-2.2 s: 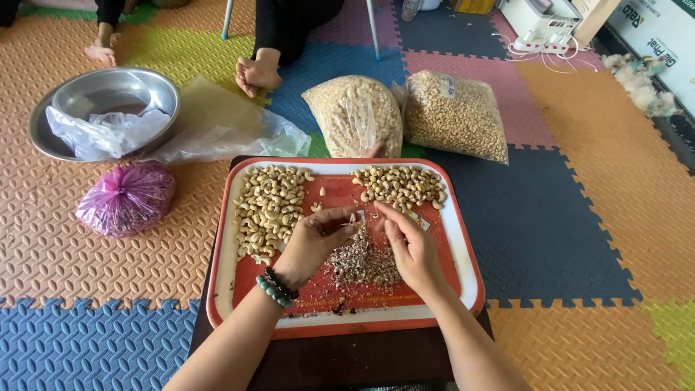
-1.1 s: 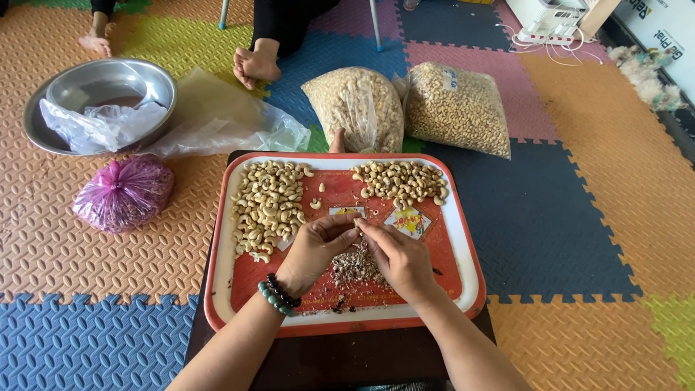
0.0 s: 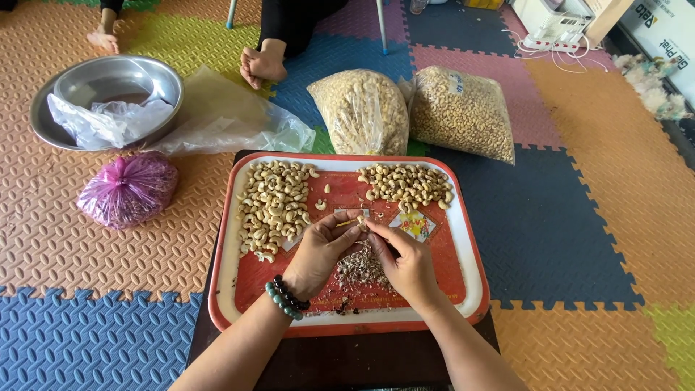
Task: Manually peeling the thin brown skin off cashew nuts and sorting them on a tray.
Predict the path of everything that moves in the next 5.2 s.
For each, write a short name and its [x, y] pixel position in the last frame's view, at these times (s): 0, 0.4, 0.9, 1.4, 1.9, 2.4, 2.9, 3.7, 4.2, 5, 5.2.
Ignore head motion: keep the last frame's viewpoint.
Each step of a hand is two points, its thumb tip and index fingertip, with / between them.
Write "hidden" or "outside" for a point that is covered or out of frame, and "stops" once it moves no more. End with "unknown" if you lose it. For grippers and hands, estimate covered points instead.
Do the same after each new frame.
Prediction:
cashew nut: [362, 220] [364, 222] [364, 224] [361, 224] [362, 226] [358, 230] [358, 231] [358, 235] [359, 235] [366, 227] [365, 229]

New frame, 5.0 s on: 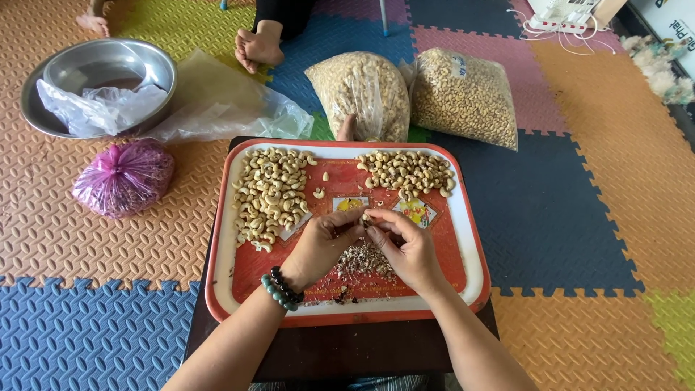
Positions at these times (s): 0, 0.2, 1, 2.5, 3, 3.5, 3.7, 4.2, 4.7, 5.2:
cashew nut: [366, 217] [365, 218] [363, 216] [357, 214] [359, 217] [358, 216] [359, 222] [360, 226] [359, 236] [358, 218]
left hand: [361, 228]/[365, 209] [361, 229]/[364, 212] [360, 229]/[361, 215] [352, 215]/[357, 210] [351, 217]/[359, 212] [350, 216]/[357, 211] [351, 219]/[359, 216] [353, 225]/[362, 222] [354, 234]/[362, 231] [348, 219]/[356, 212]
right hand: [371, 224]/[368, 208] [370, 225]/[368, 211] [371, 226]/[363, 211] [369, 228]/[364, 214] [369, 224]/[362, 216] [370, 226]/[364, 212] [369, 226]/[363, 216] [372, 230]/[365, 217] [373, 240]/[366, 234] [372, 227]/[366, 213]

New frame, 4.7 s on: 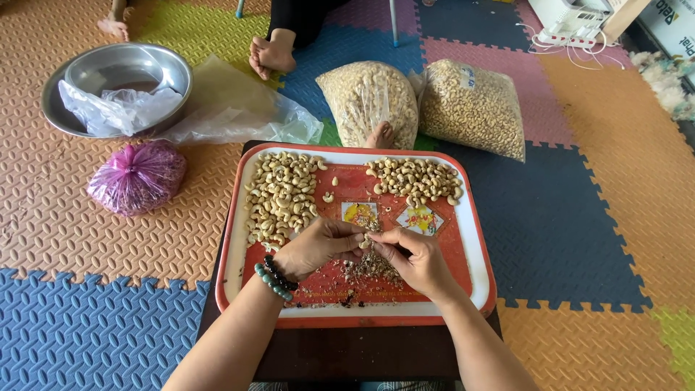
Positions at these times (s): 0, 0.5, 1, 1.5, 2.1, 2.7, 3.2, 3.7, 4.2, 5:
cashew nut: [365, 241] [364, 223] [367, 224] [368, 229] [367, 230] [368, 229] [308, 210] hidden hidden hidden
small dark-handled peeling knife: [390, 245] [388, 236] [387, 237] [389, 237] [390, 239] [390, 237] [447, 206] [426, 213] [411, 218] [414, 218]
left hand: [359, 238]/[368, 236] [354, 224]/[361, 217] [358, 225]/[364, 218] [359, 228]/[366, 221] [360, 226]/[370, 222] [360, 227]/[371, 222] [320, 199]/[318, 178] [376, 253]/[386, 242] [364, 234]/[369, 221] [351, 222]/[358, 207]
right hand: [378, 244]/[371, 239] [378, 232]/[372, 218] [378, 230]/[373, 221] [379, 229]/[375, 222] [378, 230]/[373, 222] [377, 231]/[372, 221] [437, 203]/[458, 174] [417, 210]/[421, 179] [392, 225]/[397, 188] [403, 228]/[411, 185]

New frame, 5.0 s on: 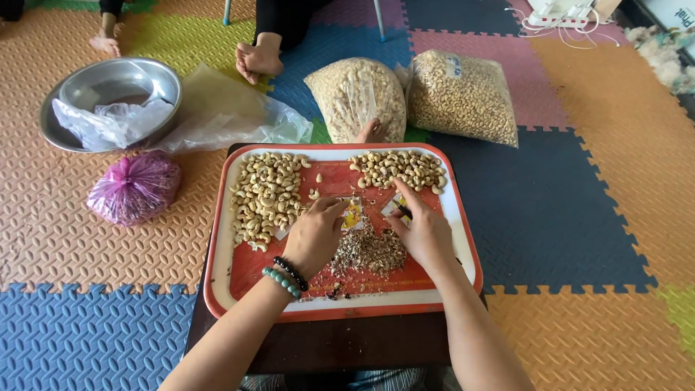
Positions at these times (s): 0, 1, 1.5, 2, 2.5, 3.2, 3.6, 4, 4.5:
small dark-handled peeling knife: [402, 211] [390, 224] [382, 228] [387, 222] [373, 228] [375, 235] [365, 227] stops
right hand: [392, 222]/[396, 178] [376, 215]/[372, 193] [370, 220]/[363, 203] [373, 214]/[367, 198] [359, 220]/[351, 209] [364, 228]/[354, 221] [359, 222]/[351, 214] stops

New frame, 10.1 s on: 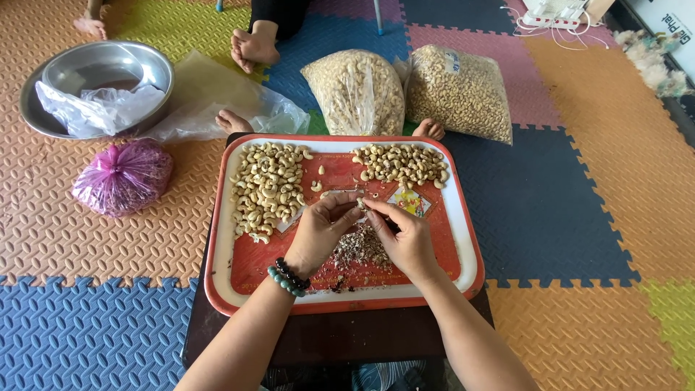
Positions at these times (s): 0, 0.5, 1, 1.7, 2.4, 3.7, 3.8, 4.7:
small dark-handled peeling knife: [380, 217] [378, 216] [380, 216] [379, 217] [380, 217] hidden hidden [413, 207]
left hand: [359, 210]/[358, 197] [354, 206]/[356, 196] [356, 209]/[357, 196] [356, 210]/[358, 196] [359, 212]/[358, 197] [358, 217]/[358, 204] [360, 218]/[358, 204] [370, 230]/[357, 208]
right hand: [371, 210]/[365, 201] [371, 211]/[366, 201] [374, 210]/[368, 199] [370, 212]/[364, 203] [371, 206]/[364, 200] [366, 216]/[358, 208] [367, 215]/[360, 208] [401, 210]/[403, 184]

